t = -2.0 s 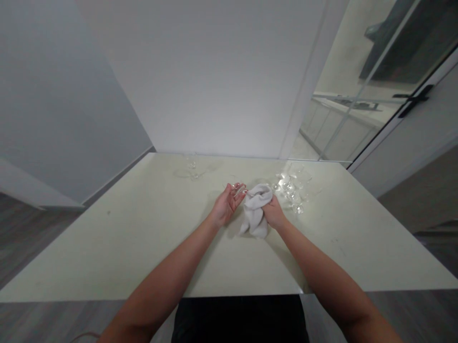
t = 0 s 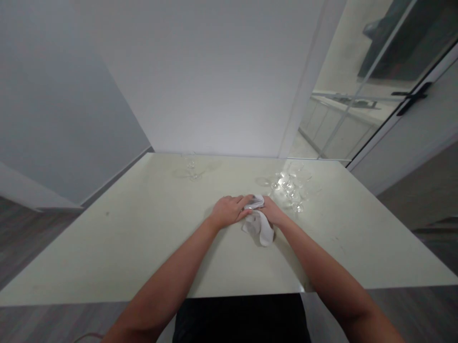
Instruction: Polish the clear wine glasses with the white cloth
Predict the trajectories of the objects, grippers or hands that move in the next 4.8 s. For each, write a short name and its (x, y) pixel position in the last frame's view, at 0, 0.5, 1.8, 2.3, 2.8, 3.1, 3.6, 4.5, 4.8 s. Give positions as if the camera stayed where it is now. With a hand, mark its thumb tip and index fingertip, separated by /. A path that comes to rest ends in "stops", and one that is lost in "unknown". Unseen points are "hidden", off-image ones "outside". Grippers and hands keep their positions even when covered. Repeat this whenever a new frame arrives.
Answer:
white cloth: (260, 222) (260, 224) (262, 221) (263, 222) (263, 220) (263, 221) (261, 219) (262, 219) (254, 208)
left hand: (252, 212)/(252, 199) (254, 211)/(248, 201) (258, 216)/(249, 199) (259, 217)/(251, 198) (257, 214)/(250, 194) (256, 214)/(250, 200) (256, 213)/(250, 196) (258, 219)/(250, 200) (257, 218)/(246, 207)

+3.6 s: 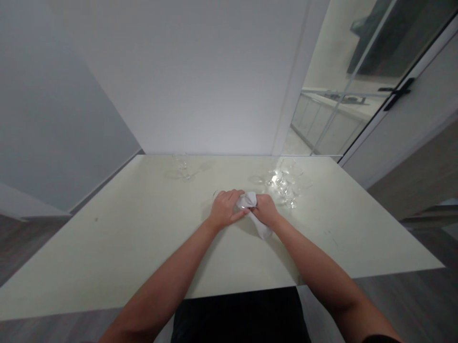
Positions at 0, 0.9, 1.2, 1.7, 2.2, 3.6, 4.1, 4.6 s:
white cloth: (256, 217) (257, 217) (248, 207) (253, 209) (254, 231) hidden hidden hidden
clear wine glass: (240, 203) (239, 207) (238, 208) (238, 207) (232, 176) (270, 191) stops
left hand: (250, 211)/(244, 195) (252, 218)/(244, 199) (252, 216)/(241, 206) (247, 216)/(239, 202) (241, 183)/(230, 171) (272, 202)/(270, 199) (274, 204)/(270, 196) (275, 202)/(270, 193)
right hand: (249, 206)/(251, 206) (246, 207)/(249, 206) (244, 211)/(249, 210) (246, 209)/(245, 201) (239, 213)/(239, 216) unknown

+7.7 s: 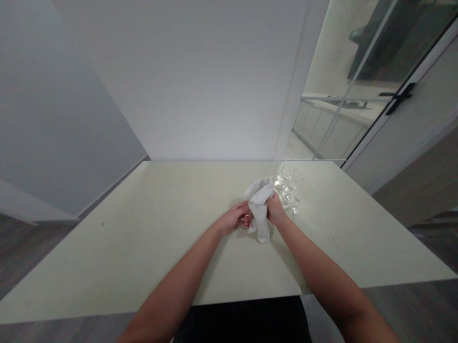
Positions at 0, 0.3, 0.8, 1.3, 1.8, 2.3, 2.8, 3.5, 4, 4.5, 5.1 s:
white cloth: (260, 207) (259, 206) (259, 207) (257, 207) (257, 208) (257, 209) (252, 214) (254, 227) (255, 231) stops
clear wine glass: (248, 214) (249, 206) (250, 207) hidden hidden hidden (251, 195) (244, 197) stops
left hand: (253, 206)/(253, 213) (255, 208)/(252, 208) (257, 209)/(253, 208) (257, 211)/(255, 207) (256, 209)/(255, 208) (256, 210)/(254, 209) (246, 198)/(244, 209) (240, 193)/(245, 192) (241, 196)/(244, 192) (245, 199)/(245, 192) (242, 196)/(244, 190)
right hand: (259, 195)/(261, 192) (258, 195)/(261, 189) (257, 196)/(261, 189) (255, 199)/(260, 191) (255, 198)/(259, 191) (254, 198)/(257, 191) (249, 202)/(249, 195) (244, 213)/(242, 210) stops

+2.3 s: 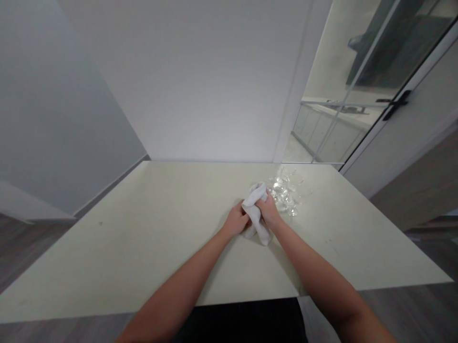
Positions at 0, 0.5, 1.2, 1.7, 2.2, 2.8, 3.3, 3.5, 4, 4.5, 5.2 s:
white cloth: (255, 211) (250, 215) (252, 228) (253, 232) (255, 232) (255, 231) (252, 232) (251, 230) stops
clear wine glass: hidden (250, 196) (243, 198) (243, 201) (243, 199) (242, 198) (242, 199) (242, 201) (240, 201) (239, 200) (236, 198)
left hand: (255, 211)/(253, 210) (245, 199)/(243, 210) (239, 194)/(244, 193) (240, 197)/(243, 193) (244, 200)/(244, 193) (241, 197)/(243, 191) (242, 199)/(244, 191) (241, 199)/(242, 193) (240, 199)/(241, 193) (245, 201)/(240, 191) (240, 195)/(236, 192)
right hand: (253, 199)/(256, 192) (248, 203)/(248, 196) (243, 213)/(240, 211) (243, 215)/(240, 212) (245, 215)/(243, 213) (244, 213)/(241, 210) (241, 213)/(240, 212) (242, 213)/(239, 211) (240, 213)/(237, 209) (241, 212)/(237, 207) (240, 211)/(236, 204)

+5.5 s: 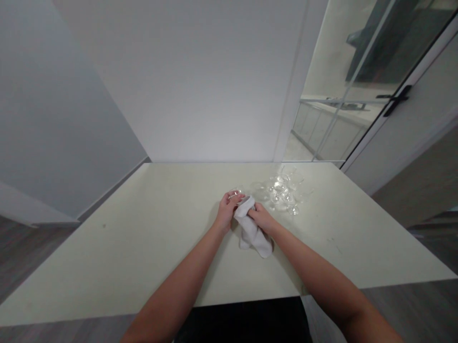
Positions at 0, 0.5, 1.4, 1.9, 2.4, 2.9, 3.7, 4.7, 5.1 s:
white cloth: (250, 229) (251, 229) (251, 223) (252, 219) (247, 221) (257, 205) (263, 224) (257, 221) (258, 221)
clear wine glass: (238, 199) (238, 198) (235, 199) (237, 201) (235, 201) (241, 199) (247, 205) stops
left hand: (241, 196)/(238, 193) (242, 197)/(237, 192) (228, 191)/(233, 189) (228, 190)/(238, 194) (236, 193)/(237, 192) (245, 206)/(238, 189) (259, 219)/(251, 198) (256, 215)/(245, 209) (256, 214)/(246, 205)
right hand: (243, 210)/(239, 206) (243, 212)/(239, 210) (248, 204)/(245, 205) (249, 206)/(244, 202) (245, 214)/(242, 204) (269, 190)/(257, 190) (253, 208)/(253, 211) (251, 214)/(251, 211) (251, 210)/(251, 211)

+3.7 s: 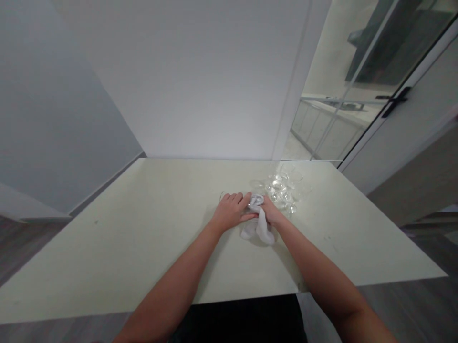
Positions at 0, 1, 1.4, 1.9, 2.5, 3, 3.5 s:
white cloth: (260, 222) (255, 219) (256, 219) (261, 225) (259, 223) (254, 216) (252, 208)
left hand: (257, 217)/(250, 196) (254, 213)/(243, 207) (254, 212)/(244, 203) (257, 217)/(248, 195) (254, 212)/(247, 199) (252, 203)/(244, 209) (243, 198)/(241, 208)

